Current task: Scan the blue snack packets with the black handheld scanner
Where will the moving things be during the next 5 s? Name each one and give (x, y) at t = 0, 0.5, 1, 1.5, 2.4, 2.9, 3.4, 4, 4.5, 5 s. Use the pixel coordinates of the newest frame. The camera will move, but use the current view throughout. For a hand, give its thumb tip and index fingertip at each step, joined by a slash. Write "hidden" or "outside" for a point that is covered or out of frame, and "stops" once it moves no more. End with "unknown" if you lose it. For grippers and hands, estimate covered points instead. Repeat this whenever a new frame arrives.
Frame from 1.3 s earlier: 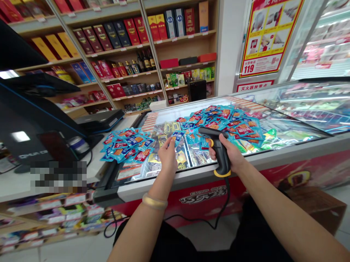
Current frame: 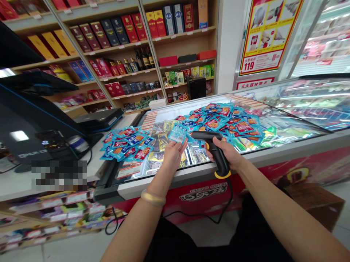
black handheld barcode scanner: (217, 153) (215, 154) (196, 147) (171, 146) (252, 139) (250, 140) (221, 149) (221, 150) (215, 148) (172, 150)
blue snack packet: (178, 134) (180, 133) (149, 124) (125, 139) hidden hidden hidden hidden hidden hidden
blue snack packet: hidden hidden hidden hidden (208, 136) (196, 137) (192, 138) (187, 139) (178, 137) (124, 155)
left hand: (184, 142)/(182, 139) (185, 142)/(184, 140) (149, 136)/(153, 133) (134, 143)/(135, 134) (217, 152)/(225, 140) (193, 139)/(193, 140) unknown
right hand: (212, 138)/(207, 149) (208, 138)/(205, 150) (190, 129)/(187, 142) (168, 132)/(163, 143) (254, 120)/(244, 133) (250, 122)/(241, 134) (216, 131)/(211, 144) (215, 133)/(211, 146) (209, 130)/(205, 142) (167, 134)/(164, 146)

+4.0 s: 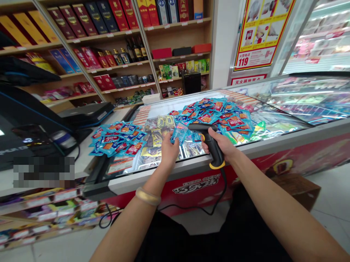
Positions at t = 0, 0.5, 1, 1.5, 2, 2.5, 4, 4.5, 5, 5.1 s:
black handheld barcode scanner: (213, 144) (206, 142) (164, 145) (167, 146) (217, 136) (229, 134) (226, 141) (182, 152) (173, 154) (172, 154)
blue snack packet: (179, 133) (170, 131) (114, 151) (110, 153) (121, 163) (121, 163) (121, 163) hidden hidden hidden
blue snack packet: hidden hidden hidden hidden hidden (193, 133) (186, 127) (113, 148) (116, 153) (116, 152)
left hand: (177, 139)/(178, 133) (167, 137)/(168, 129) (134, 149)/(124, 137) (134, 148)/(120, 136) (177, 144)/(170, 127) (204, 142)/(206, 133) (181, 125)/(183, 135) (129, 150)/(128, 139) (136, 151)/(127, 139) (136, 150)/(127, 138)
right hand: (207, 128)/(203, 140) (201, 124)/(197, 137) (159, 128)/(156, 141) (162, 129)/(159, 142) (214, 118)/(209, 131) (226, 117)/(221, 128) (218, 126)/(215, 137) (174, 135)/(173, 149) (165, 139)/(163, 152) (165, 139)/(162, 152)

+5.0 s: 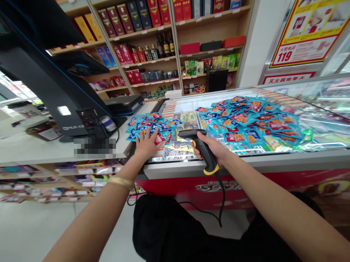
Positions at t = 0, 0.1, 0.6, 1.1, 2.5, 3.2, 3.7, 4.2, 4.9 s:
black handheld barcode scanner: (203, 149) (203, 149) (225, 146) (277, 137) (274, 143) (268, 141) (205, 142) (230, 138) (269, 135)
blue snack packet: (149, 140) (149, 139) (152, 139) (157, 139) (157, 139) (157, 139) hidden hidden hidden
blue snack packet: hidden hidden hidden (230, 133) (224, 128) (213, 124) (151, 134) hidden hidden
left hand: (164, 141)/(156, 129) (164, 140)/(156, 128) (177, 137)/(169, 122) (236, 144)/(238, 132) (222, 132)/(220, 126) (209, 128)/(209, 121) (158, 134)/(158, 129) (180, 132)/(179, 124) (232, 128)/(227, 121)
right hand: (196, 133)/(194, 145) (196, 133)/(193, 146) (220, 126)/(214, 140) (274, 117)/(264, 129) (271, 126)/(257, 137) (266, 123)/(254, 135) (202, 124)/(198, 136) (228, 120)/(222, 134) (273, 116)/(259, 129)

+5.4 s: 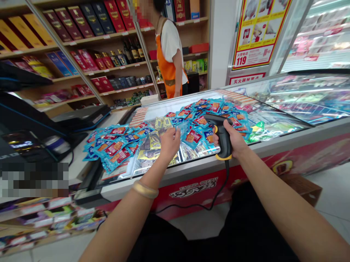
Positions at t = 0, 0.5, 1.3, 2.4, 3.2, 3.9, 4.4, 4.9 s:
black handheld barcode scanner: (223, 136) (220, 143) (211, 147) (176, 147) (193, 139) (218, 140) stops
blue snack packet: (181, 131) (177, 132) (171, 130) (119, 125) hidden hidden hidden hidden
blue snack packet: hidden hidden hidden hidden hidden (186, 134) (185, 135) (176, 131)
left hand: (180, 130)/(181, 135) (179, 137)/(173, 136) (175, 138)/(170, 133) (121, 136)/(123, 129) (146, 140)/(141, 128) (200, 149)/(189, 134) (196, 149)/(188, 133) (178, 137)/(181, 133)
right hand: (223, 119)/(216, 131) (215, 126)/(211, 139) (203, 131)/(201, 144) (169, 129)/(166, 143) (191, 121)/(186, 135) (215, 122)/(208, 133) stops

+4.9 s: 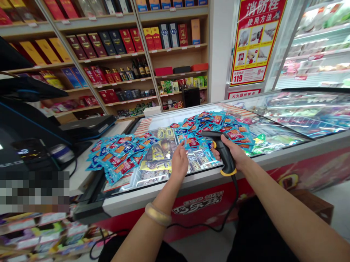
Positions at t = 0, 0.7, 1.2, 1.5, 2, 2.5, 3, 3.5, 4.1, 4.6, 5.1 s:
black handheld barcode scanner: (224, 152) (222, 158) (222, 158) (221, 157) (177, 153) (166, 157) (213, 148) (221, 150) (219, 154) (218, 159) (217, 160)
blue snack packet: (181, 142) (176, 143) (176, 143) (177, 144) (116, 138) (111, 154) hidden hidden hidden hidden hidden
blue snack packet: hidden hidden hidden hidden hidden hidden hidden (184, 145) (175, 143) stops
left hand: (183, 147)/(186, 143) (174, 145)/(176, 143) (174, 145)/(176, 143) (175, 146)/(176, 144) (122, 140)/(118, 133) (125, 151)/(116, 144) (178, 148)/(171, 132) (189, 149)/(186, 137) (171, 146)/(176, 144) stops
right hand: (219, 135)/(212, 145) (213, 142)/(211, 154) (212, 143)/(210, 155) (213, 141)/(210, 154) (171, 135)/(165, 148) (162, 140)/(155, 152) (208, 132)/(203, 143) (217, 133)/(211, 144) (213, 137)/(209, 150) (208, 144)/(206, 156) (208, 145)/(206, 157)

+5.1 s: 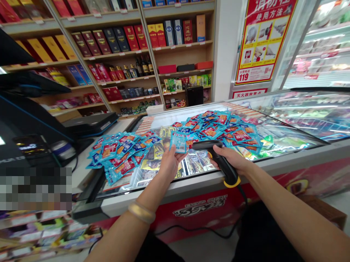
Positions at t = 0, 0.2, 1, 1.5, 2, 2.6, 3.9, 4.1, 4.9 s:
black handheld barcode scanner: (223, 162) (223, 162) (163, 147) (167, 146) (220, 146) (225, 152) (218, 159) (200, 153) (169, 152)
blue snack packet: (179, 142) (179, 143) (116, 152) hidden hidden hidden hidden hidden hidden
blue snack packet: hidden hidden hidden hidden (192, 145) (183, 140) (178, 139) (150, 133) (115, 148)
left hand: (175, 144)/(178, 144) (176, 145)/(179, 144) (135, 150)/(125, 141) (132, 146)/(122, 136) (183, 151)/(179, 135) (182, 141)/(185, 141) (176, 139)/(180, 138) (150, 135)/(151, 129) (133, 147)/(126, 136)
right hand: (212, 146)/(210, 159) (213, 145)/(210, 157) (160, 131)/(154, 142) (164, 130)/(157, 142) (214, 130)/(208, 139) (219, 135)/(212, 144) (209, 141)/(207, 153) (192, 135)/(188, 148) (169, 136)/(162, 147)

